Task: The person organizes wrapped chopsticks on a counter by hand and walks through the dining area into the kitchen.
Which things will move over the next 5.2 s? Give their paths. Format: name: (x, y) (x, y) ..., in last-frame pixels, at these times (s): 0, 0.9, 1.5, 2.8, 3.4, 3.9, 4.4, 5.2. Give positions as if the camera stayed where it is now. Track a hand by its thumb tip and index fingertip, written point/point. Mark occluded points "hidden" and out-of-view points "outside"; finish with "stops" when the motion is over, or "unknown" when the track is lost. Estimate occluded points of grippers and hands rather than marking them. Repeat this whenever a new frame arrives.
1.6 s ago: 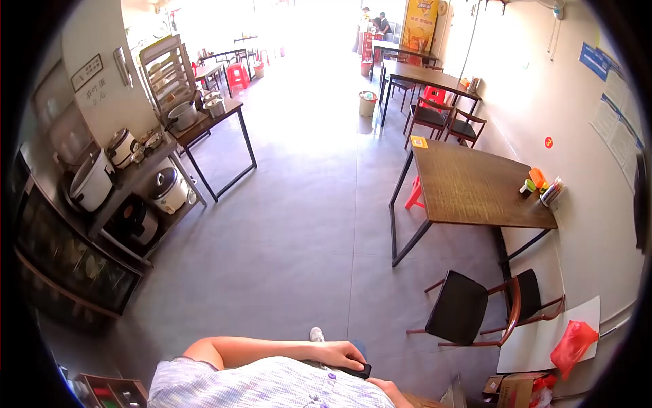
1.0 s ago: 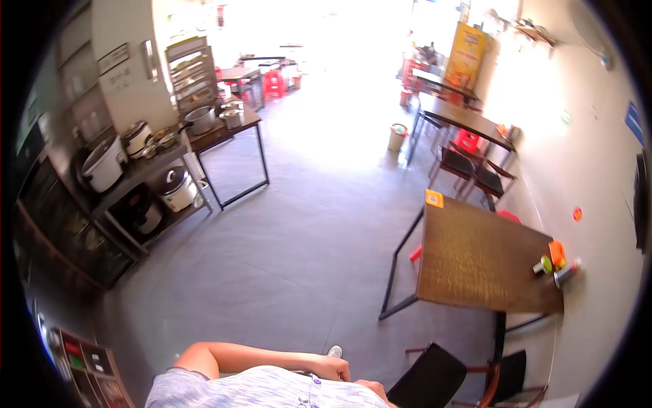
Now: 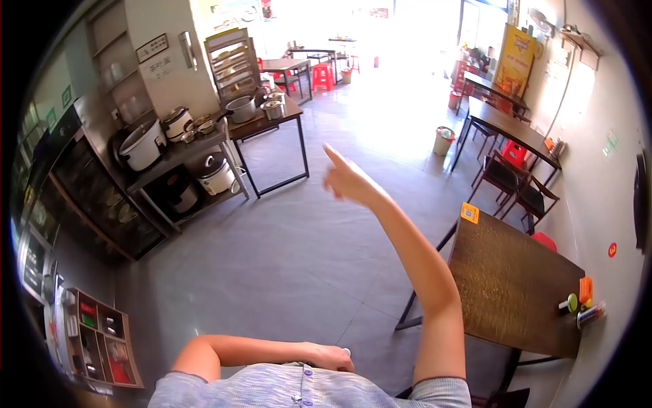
left hand: (341, 377)/(340, 375) (330, 371)/(329, 369) (324, 375)/(332, 372) (330, 376)/(329, 374) (328, 379)/(336, 378) (334, 388)/(341, 386) (250, 329)/(252, 326) outside
right hand: (331, 176)/(327, 145) (342, 335)/(343, 334) (337, 379)/(336, 376) outside/(357, 405) outside (347, 350)/(352, 349) (272, 349)/(268, 348) (209, 403)/(210, 399)

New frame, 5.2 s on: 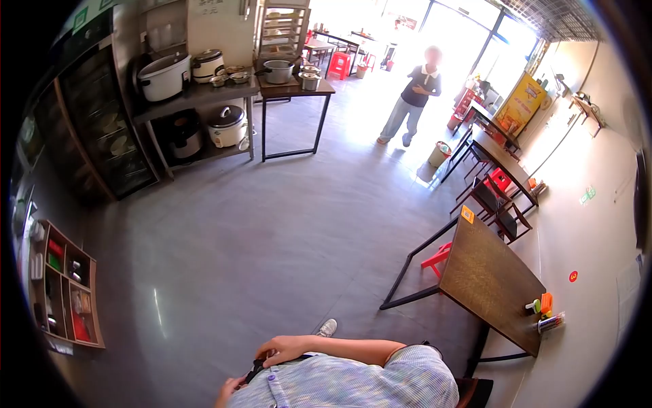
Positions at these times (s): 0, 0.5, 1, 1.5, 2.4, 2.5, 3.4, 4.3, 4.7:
left hand: (246, 385)/(245, 378) (219, 401)/(221, 394) (215, 380)/(217, 375) (217, 371)/(215, 365) (208, 397)/(208, 391) (196, 407)/(197, 403) unknown
right hand: (266, 363)/(258, 358) (221, 390)/(214, 387) (213, 370)/(209, 366) (214, 353)/(210, 350) (174, 349)/(177, 351) (159, 357)/(163, 358) (108, 336)/(110, 333) unknown

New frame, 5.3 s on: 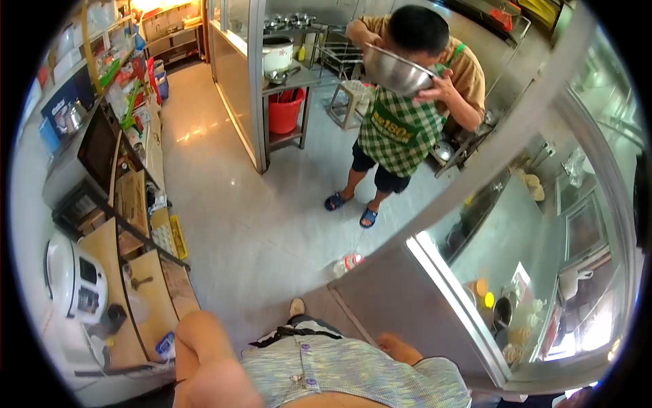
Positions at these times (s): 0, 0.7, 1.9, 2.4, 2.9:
left hand: outside (196, 89)/(198, 80) (189, 65)/(191, 66) (157, 124)/(156, 126) (172, 53)/(172, 55)
right hand: (377, 341)/(377, 344) (297, 235)/(299, 242) (233, 121)/(233, 123) (199, 69)/(199, 71) (214, 68)/(214, 68)

